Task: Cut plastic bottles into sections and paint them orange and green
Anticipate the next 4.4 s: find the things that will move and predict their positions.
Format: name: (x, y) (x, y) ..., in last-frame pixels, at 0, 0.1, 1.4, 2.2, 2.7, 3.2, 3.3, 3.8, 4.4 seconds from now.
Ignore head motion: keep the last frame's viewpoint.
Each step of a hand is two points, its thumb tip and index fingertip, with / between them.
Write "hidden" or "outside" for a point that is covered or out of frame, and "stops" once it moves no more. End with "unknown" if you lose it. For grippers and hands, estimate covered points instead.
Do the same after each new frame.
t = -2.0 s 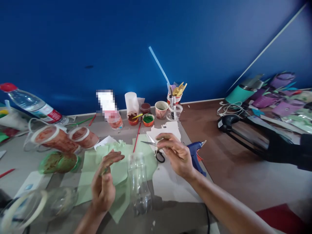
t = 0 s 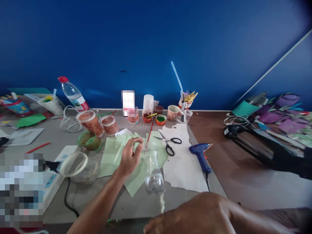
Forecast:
clear cut plastic bottle section: (154, 169) (154, 169) (148, 123) (119, 104) (116, 112) (116, 112) (116, 112) (119, 115) (119, 115)
left hand: (141, 143)/(142, 142) (141, 143)/(142, 142) (139, 142)/(139, 139) (144, 147)/(146, 145) (144, 148)/(146, 146) (144, 148)/(146, 147) (144, 149)/(146, 147) (144, 148)/(147, 147) (126, 137)/(122, 131)

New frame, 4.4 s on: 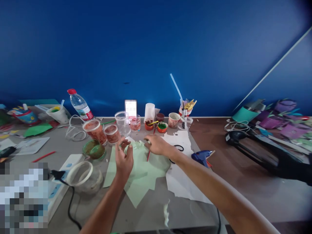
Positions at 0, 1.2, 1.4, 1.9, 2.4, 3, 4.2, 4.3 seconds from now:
orange-painted plastic bottle section: (135, 124) (135, 124) (135, 124) (135, 124) (134, 123) (135, 124) (136, 143) (137, 143)
left hand: (130, 145)/(125, 139) (142, 160)/(139, 140) (144, 165)/(142, 143) (133, 153)/(138, 140) (135, 148)/(136, 141) (135, 149)/(138, 144) (132, 144)/(135, 139) (133, 145)/(136, 140)
right hand: (145, 144)/(142, 141) (145, 131)/(130, 138) (140, 137)/(127, 140) (136, 166)/(124, 165) (143, 121)/(138, 121) (139, 120)/(137, 120) (152, 144)/(152, 147) (151, 145)/(151, 147)

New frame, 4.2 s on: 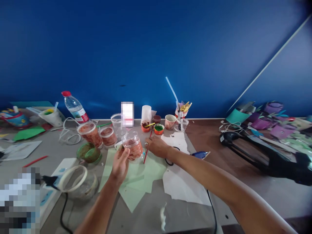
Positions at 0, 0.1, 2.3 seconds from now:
orange-painted plastic bottle section: (133, 146) (133, 146) (139, 150)
red paintbrush: (148, 147) (148, 147) (179, 109)
left hand: (128, 147)/(132, 142) (129, 147)/(132, 143) (136, 150)/(139, 145)
right hand: (148, 147)/(148, 149) (148, 148)/(148, 150) (176, 109)/(175, 111)

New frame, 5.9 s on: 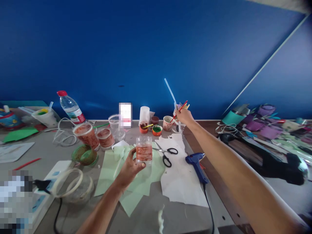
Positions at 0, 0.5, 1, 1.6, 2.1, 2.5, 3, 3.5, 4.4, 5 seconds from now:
red paintbrush: hidden (179, 111) (184, 109) (197, 112) (181, 114) (188, 105) (192, 111) (199, 109) (177, 122) (171, 120)
left hand: (146, 163)/(141, 148) (146, 161)/(140, 149) (140, 156)/(137, 149) (138, 155)/(137, 149) (137, 155)/(137, 150) (137, 154)/(136, 149) (138, 154)/(137, 150) stops

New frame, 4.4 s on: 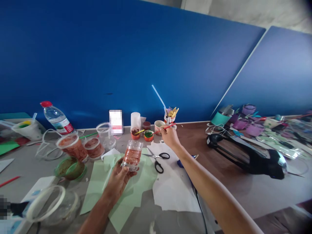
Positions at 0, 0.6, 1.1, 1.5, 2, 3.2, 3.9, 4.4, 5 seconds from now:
red paintbrush: (166, 127) (160, 126) (161, 123) (161, 124) (161, 124) (174, 147) (170, 151) stops
left hand: (129, 165)/(127, 158) (128, 166)/(127, 159) (127, 166)/(128, 158) (128, 166)/(128, 159) (128, 165)/(128, 158) (126, 164)/(129, 159) (131, 166)/(129, 158) (129, 165)/(129, 160) (123, 167)/(131, 165)
right hand: (162, 129)/(159, 130) (158, 126)/(156, 128) (157, 125)/(155, 127) (157, 126)/(155, 128) (157, 126)/(155, 129) (182, 147)/(178, 147) (174, 151)/(170, 150) (176, 151)/(173, 150) (177, 150)/(174, 150)

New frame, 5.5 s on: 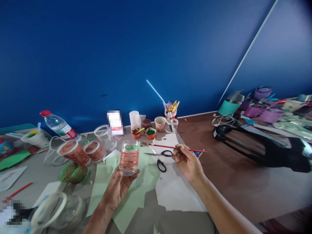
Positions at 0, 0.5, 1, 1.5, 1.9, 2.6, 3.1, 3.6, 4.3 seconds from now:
red paintbrush: (173, 148) (170, 151) (169, 152) (171, 151) (172, 151) (171, 151) (172, 151) (170, 153) (174, 156)
left hand: (122, 170)/(129, 166) (129, 168)/(122, 160) (129, 168)/(122, 160) (125, 169)/(127, 161) (120, 171)/(128, 165) (116, 173)/(130, 167) (128, 166)/(123, 159) (132, 168)/(121, 161) (134, 168)/(120, 160)
right hand: (180, 148)/(178, 147) (177, 152)/(174, 151) (175, 153)/(171, 152) (177, 151)/(173, 150) (177, 150)/(173, 150) (175, 151)/(172, 151) (176, 151)/(172, 151) (175, 153)/(171, 153) (175, 156)/(170, 156)

